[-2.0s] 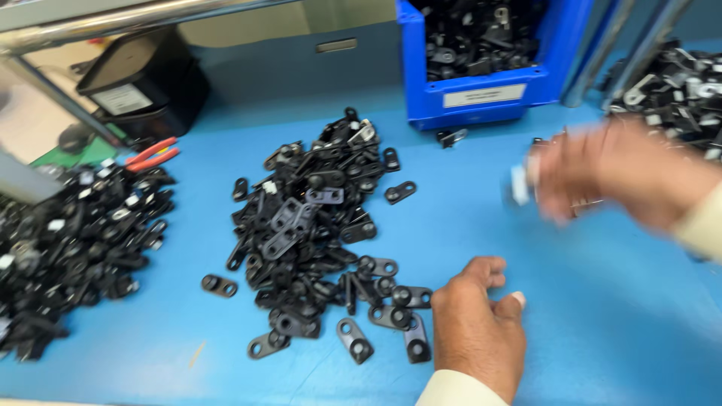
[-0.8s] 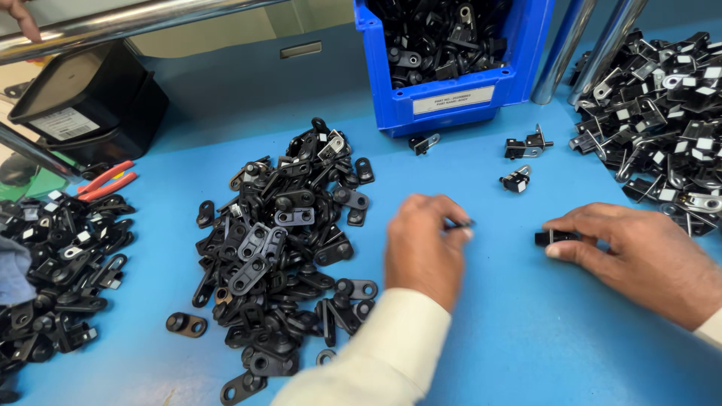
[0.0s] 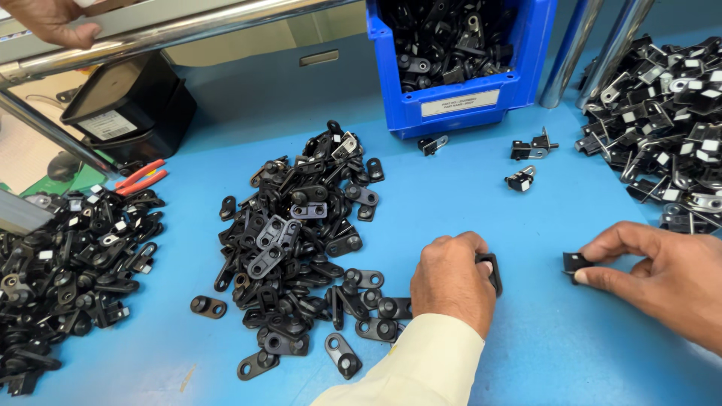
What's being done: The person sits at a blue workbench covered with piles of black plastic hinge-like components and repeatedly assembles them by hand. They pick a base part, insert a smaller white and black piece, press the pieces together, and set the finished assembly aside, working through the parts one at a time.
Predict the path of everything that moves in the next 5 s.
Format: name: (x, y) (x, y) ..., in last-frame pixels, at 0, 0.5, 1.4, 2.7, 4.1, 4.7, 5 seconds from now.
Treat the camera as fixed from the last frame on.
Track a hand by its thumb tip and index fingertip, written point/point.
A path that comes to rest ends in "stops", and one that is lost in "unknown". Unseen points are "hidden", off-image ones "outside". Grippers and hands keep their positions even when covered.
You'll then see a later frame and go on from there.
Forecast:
black switch with metal bracket and white tip: (576, 265) (585, 281) (560, 266) hidden (522, 258) (529, 271) (531, 278)
black oval rubber base: (491, 272) (491, 281) (543, 285) hidden (515, 258) (540, 266) (536, 269)
left hand: (486, 265)/(481, 254) (478, 270)/(475, 265) (513, 268)/(512, 275) (536, 297)/(528, 282) (532, 277)/(511, 252) (554, 287)/(528, 257) (547, 292)/(523, 262)
right hand: (583, 283)/(590, 263) (589, 295)/(590, 273) (574, 277)/(573, 258) (553, 288)/(545, 268) (555, 255)/(546, 269) (554, 274)/(550, 293) (551, 273)/(539, 285)

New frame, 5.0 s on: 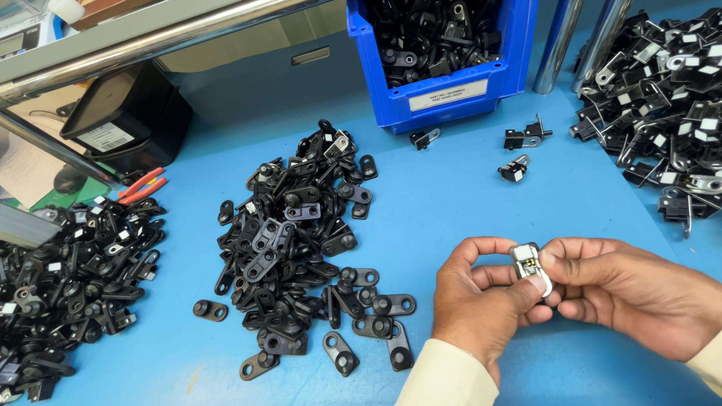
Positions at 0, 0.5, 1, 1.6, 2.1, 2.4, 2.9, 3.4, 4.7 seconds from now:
black switch with metal bracket and white tip: (528, 266) (522, 270) (531, 269) (538, 284) (526, 275) (535, 266) (530, 255) (524, 259) (568, 281)
black oval rubber base: (530, 257) (522, 259) (532, 260) (542, 275) (531, 269) (537, 261) (536, 252) (529, 255) (557, 285)
left hand: (538, 280)/(516, 251) (529, 285)/(514, 255) (539, 284)/(520, 254) (543, 303)/(537, 262) (536, 291)/(522, 253) (543, 282)/(528, 247) (542, 265)/(520, 243) (543, 263)/(515, 248) (579, 284)/(559, 284)
right hand: (549, 259)/(537, 273) (546, 274)/(541, 278) (549, 277)/(542, 292) (564, 273)/(560, 301) (562, 286)/(549, 279) (559, 283)/(551, 299) (565, 285)/(553, 291) (557, 286)/(546, 275) (583, 259)/(593, 265)

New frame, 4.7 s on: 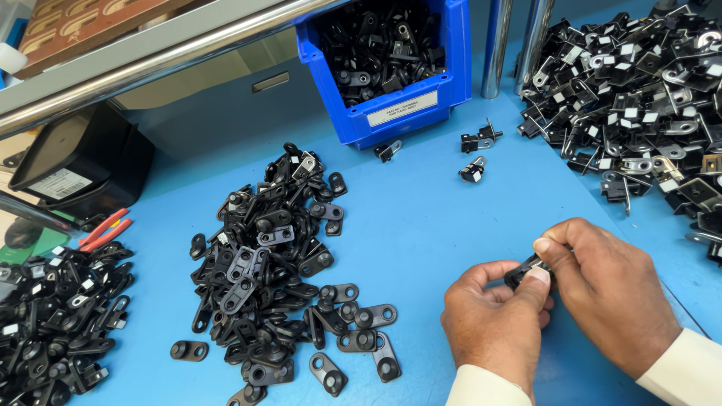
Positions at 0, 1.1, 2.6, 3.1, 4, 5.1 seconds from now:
black switch with metal bracket and white tip: (530, 267) (523, 260) (520, 249) (514, 255) (405, 69) hidden
black oval rubber base: (521, 273) (511, 264) (517, 257) (501, 258) (413, 73) hidden
black switch with metal bracket and white tip: (472, 170) (472, 170) (472, 170) (472, 170) (472, 170) (509, 225)
black oval rubber base: (326, 211) (326, 211) (326, 211) (326, 211) (326, 211) (362, 197)
left hand: (539, 269)/(523, 272) (522, 257)/(505, 259) (512, 269)/(480, 241) (501, 262)/(489, 250) (448, 276)/(431, 257) (371, 200)/(361, 191)
right hand: (541, 245)/(550, 250) (551, 254)/(542, 257) (555, 233)/(544, 238) (530, 251)/(525, 243) (453, 75)/(451, 69) (521, 237)/(527, 217)

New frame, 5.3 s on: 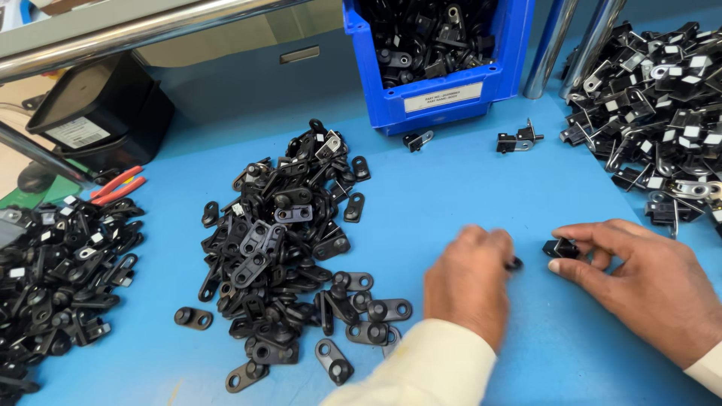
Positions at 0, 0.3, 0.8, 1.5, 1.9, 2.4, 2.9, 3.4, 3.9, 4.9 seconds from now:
black switch with metal bracket and white tip: (561, 248) (561, 251) (570, 294) (583, 306) (593, 300) (586, 255) (566, 270) (563, 268) (539, 263) (483, 292)
black oval rubber base: (511, 264) (503, 261) (504, 262) (504, 264) (506, 265) (547, 283) (548, 279) (551, 270) (528, 261) (472, 276)
left hand: (493, 264)/(502, 252) (485, 274)/(458, 238) (490, 263)/(480, 250) (491, 260)/(480, 253) (489, 257)/(482, 256) (523, 267)/(518, 271) (538, 275)/(533, 287) (549, 286)/(536, 276) (537, 276)/(522, 250) (477, 288)/(463, 284)
right hand: (559, 271)/(565, 236) (565, 273)/(566, 239) (562, 310)/(552, 262) (576, 318)/(573, 291) (593, 316)/(586, 285) (588, 274)/(591, 252) (566, 288)/(569, 261) (561, 280)/(561, 260) (556, 261)/(545, 259) (496, 271)/(486, 269)

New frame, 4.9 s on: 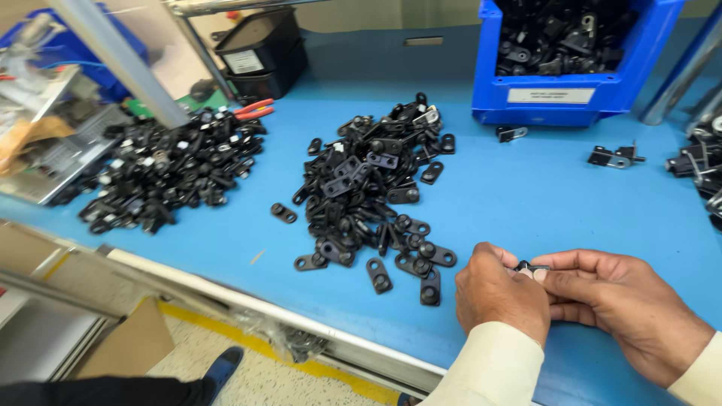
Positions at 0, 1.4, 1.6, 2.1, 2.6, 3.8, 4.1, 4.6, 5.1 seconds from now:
black switch with metal bracket and white tip: (527, 268) (574, 275) (576, 258) (571, 253) (565, 264) (585, 293) (577, 282) (597, 281) (583, 289)
black oval rubber base: (521, 267) (569, 275) (573, 263) (571, 264) (560, 266) (573, 286) (568, 276) (582, 278) (575, 298)
left hand: (522, 276)/(510, 268) (591, 290)/(563, 279) (588, 278)/(566, 260) (577, 268)/(555, 246) (547, 277)/(544, 247) (548, 296)/(552, 254) (545, 286)/(546, 260) (581, 295)/(577, 262) (570, 298)/(561, 287)
right hand: (547, 273)/(537, 271) (581, 258)/(572, 266) (584, 249)/(573, 251) (586, 252)/(576, 273) (594, 269)/(582, 279) (592, 278)/(581, 282) (633, 294)/(616, 297) (604, 296)/(603, 285) (583, 296)/(585, 288)

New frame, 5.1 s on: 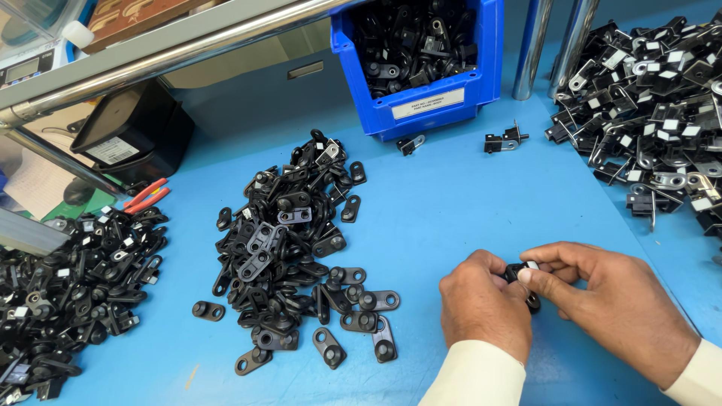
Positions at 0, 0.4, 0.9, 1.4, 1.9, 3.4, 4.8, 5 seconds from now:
black switch with metal bracket and white tip: (523, 272) (519, 276) (520, 276) (521, 275) (514, 273) (528, 253) (545, 243) (537, 241)
black oval rubber base: (520, 283) (520, 293) (519, 291) (518, 287) (515, 281) (517, 252) (534, 249) (529, 250)
left hand: (515, 288)/(504, 279) (502, 272)/(502, 271) (494, 288)/(504, 273) (495, 300)/(490, 261) (498, 258)/(504, 251) (516, 246)/(502, 241) (523, 264)/(507, 231) (520, 257)/(508, 235)
right hand: (526, 277)/(526, 266) (516, 286)/(514, 264) (521, 287)/(523, 268) (527, 279)/(523, 268) (549, 272)/(544, 248) (563, 254)/(552, 256) (578, 250)/(566, 256) (572, 243)/(556, 251)

